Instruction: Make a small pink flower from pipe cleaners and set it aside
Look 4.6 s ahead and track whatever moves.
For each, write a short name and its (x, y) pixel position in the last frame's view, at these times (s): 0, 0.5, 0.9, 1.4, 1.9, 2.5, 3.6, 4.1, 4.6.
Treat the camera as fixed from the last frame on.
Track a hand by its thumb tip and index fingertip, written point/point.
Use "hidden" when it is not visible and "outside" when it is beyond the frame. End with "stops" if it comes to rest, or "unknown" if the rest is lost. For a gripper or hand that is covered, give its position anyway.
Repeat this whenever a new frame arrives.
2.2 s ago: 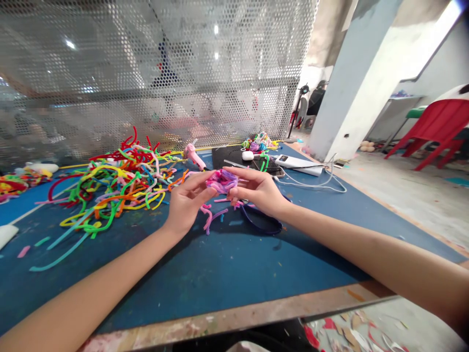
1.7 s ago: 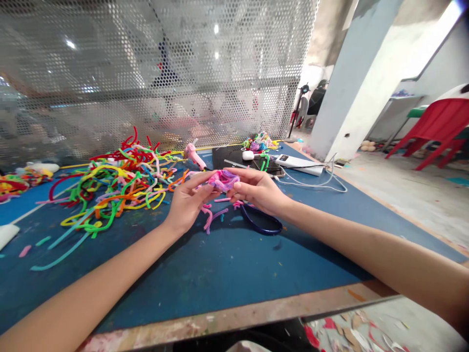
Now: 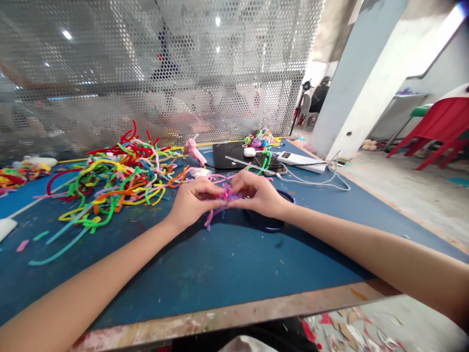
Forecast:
pink and purple pipe cleaner flower: (228, 194) (226, 192) (228, 195) (233, 193) (227, 183) (229, 189) (232, 192) (231, 191) (227, 187)
left hand: (229, 207)/(226, 199) (227, 198)/(222, 187) (227, 196)/(223, 187) (229, 192)/(227, 185) (224, 191)/(223, 187) (230, 198)/(229, 186) (227, 191)/(227, 187) (226, 190)/(225, 181) (229, 197)/(224, 181)
right hand: (228, 212)/(233, 203) (227, 198)/(231, 187) (225, 194)/(225, 189) (227, 182)/(233, 187) (235, 172)/(232, 179) (226, 202)/(238, 198) (226, 195)/(231, 194) (231, 191)/(231, 192) (227, 194)/(229, 190)

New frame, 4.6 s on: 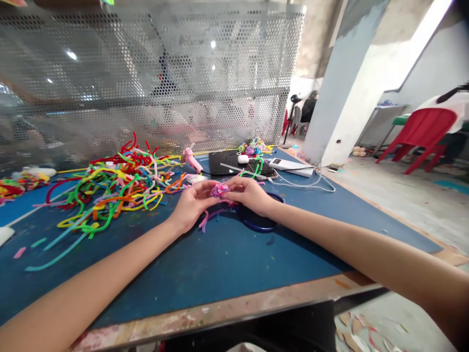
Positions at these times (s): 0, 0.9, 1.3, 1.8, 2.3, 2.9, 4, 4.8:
pink and purple pipe cleaner flower: (220, 191) (216, 196) (213, 205) (212, 206) (212, 211) (216, 206) (217, 222) (211, 229)
left hand: (222, 200)/(217, 186) (209, 195)/(216, 181) (211, 205)/(215, 192) (212, 201)/(205, 200) (208, 200)/(205, 204) (212, 193)/(207, 198) (220, 209)/(210, 212) (218, 196)/(216, 216)
right hand: (220, 197)/(222, 193) (223, 202)/(212, 200) (220, 212)/(213, 209) (224, 211)/(212, 210) (229, 210)/(224, 192) (229, 199)/(222, 189) (220, 238)/(216, 212) (217, 238)/(219, 225)

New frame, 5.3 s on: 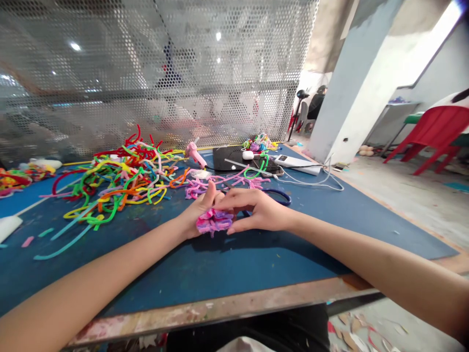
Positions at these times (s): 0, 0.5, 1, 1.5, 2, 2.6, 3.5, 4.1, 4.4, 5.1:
pink and purple pipe cleaner flower: (214, 221) (209, 224) (223, 178) (224, 175) (225, 183) (228, 196) (229, 194) stops
left hand: (214, 178)/(216, 209) (215, 173)/(222, 212) (212, 179)/(213, 172) (214, 177)/(215, 171) (215, 180)/(220, 173) (227, 201)/(224, 189) (226, 188)/(231, 186) (231, 198)/(229, 179) (231, 204)/(230, 181) (237, 212)/(236, 180)
right hand: (229, 236)/(214, 214) (224, 230)/(219, 220) (240, 184)/(236, 182) (240, 179)/(236, 175) (240, 191)/(240, 186) (231, 199)/(229, 189) (230, 197)/(231, 193) (241, 192)/(237, 186) (240, 196)/(238, 190) (232, 196)/(245, 191)

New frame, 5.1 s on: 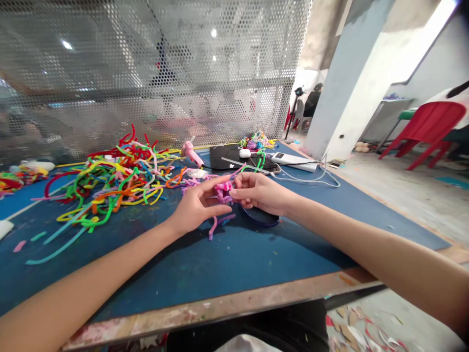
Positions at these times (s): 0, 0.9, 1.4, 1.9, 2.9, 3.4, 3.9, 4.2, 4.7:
pink and purple pipe cleaner flower: (225, 191) (225, 183) (231, 182) (226, 187) (226, 184) (223, 191) (224, 200) (227, 197) (226, 194)
left hand: (233, 211)/(232, 179) (226, 191)/(223, 174) (229, 199)/(225, 182) (226, 196)/(221, 179) (223, 191)/(219, 181) (223, 196)/(224, 184) (224, 201)/(223, 199) (228, 190)/(220, 202) (219, 184)/(219, 196)
right hand: (228, 195)/(241, 189) (227, 191)/(235, 185) (230, 188)/(227, 175) (230, 192)/(229, 177) (230, 184)/(226, 178) (228, 197)/(224, 186) (228, 200)/(230, 208) (229, 194)/(238, 199) (231, 190)/(236, 193)

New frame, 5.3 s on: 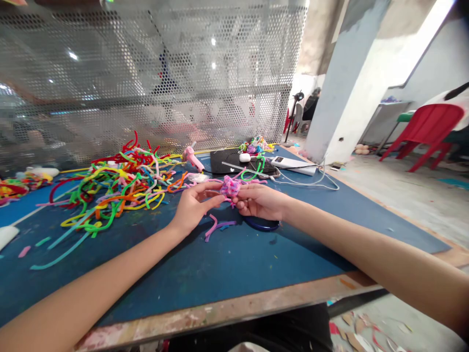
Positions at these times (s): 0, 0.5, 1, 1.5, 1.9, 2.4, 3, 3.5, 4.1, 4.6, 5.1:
left hand: (227, 199)/(223, 186) (226, 193)/(221, 192) (222, 189)/(218, 191) (235, 202)/(227, 191) (222, 191)/(224, 192) (226, 197)/(226, 184) (227, 200)/(219, 197) (226, 198)/(214, 192) (227, 199)/(230, 197) (227, 197)/(216, 190) (226, 201)/(220, 183)
right hand: (232, 195)/(236, 198) (230, 208)/(228, 198) (227, 206)/(223, 188) (224, 195)/(226, 197) (229, 189)/(224, 180) (232, 192)/(223, 187) (230, 200)/(244, 202) (234, 200)/(233, 186) (228, 202)/(226, 195) (228, 197)/(230, 193) (231, 201)/(227, 184)

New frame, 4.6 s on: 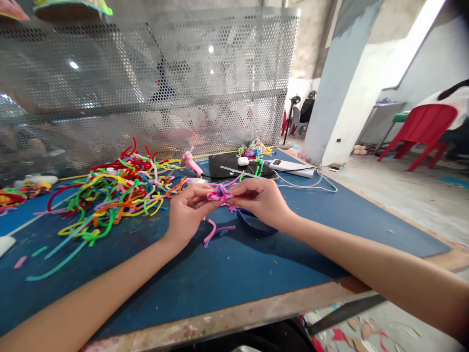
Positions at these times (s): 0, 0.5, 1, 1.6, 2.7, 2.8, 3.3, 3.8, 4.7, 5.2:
pink and purple pipe cleaner flower: (221, 195) (221, 195) (223, 203) (225, 192) (228, 196) (228, 196) (227, 204) (229, 202) (220, 204) (228, 200)
left hand: (225, 202)/(214, 196) (223, 207)/(218, 189) (224, 212)/(218, 204) (216, 193)/(221, 184) (220, 199)/(221, 190) (226, 209)/(223, 191) (226, 204)/(225, 198) (231, 208)/(231, 195) (212, 191)/(218, 202) (222, 202)/(219, 194)
right hand: (225, 203)/(228, 198) (229, 206)/(225, 190) (229, 211)/(231, 203) (230, 201)/(230, 191) (231, 198)/(228, 193) (232, 198)/(228, 193) (229, 208)/(228, 206) (227, 204)/(239, 209) (226, 211)/(219, 199) (239, 195)/(229, 195)

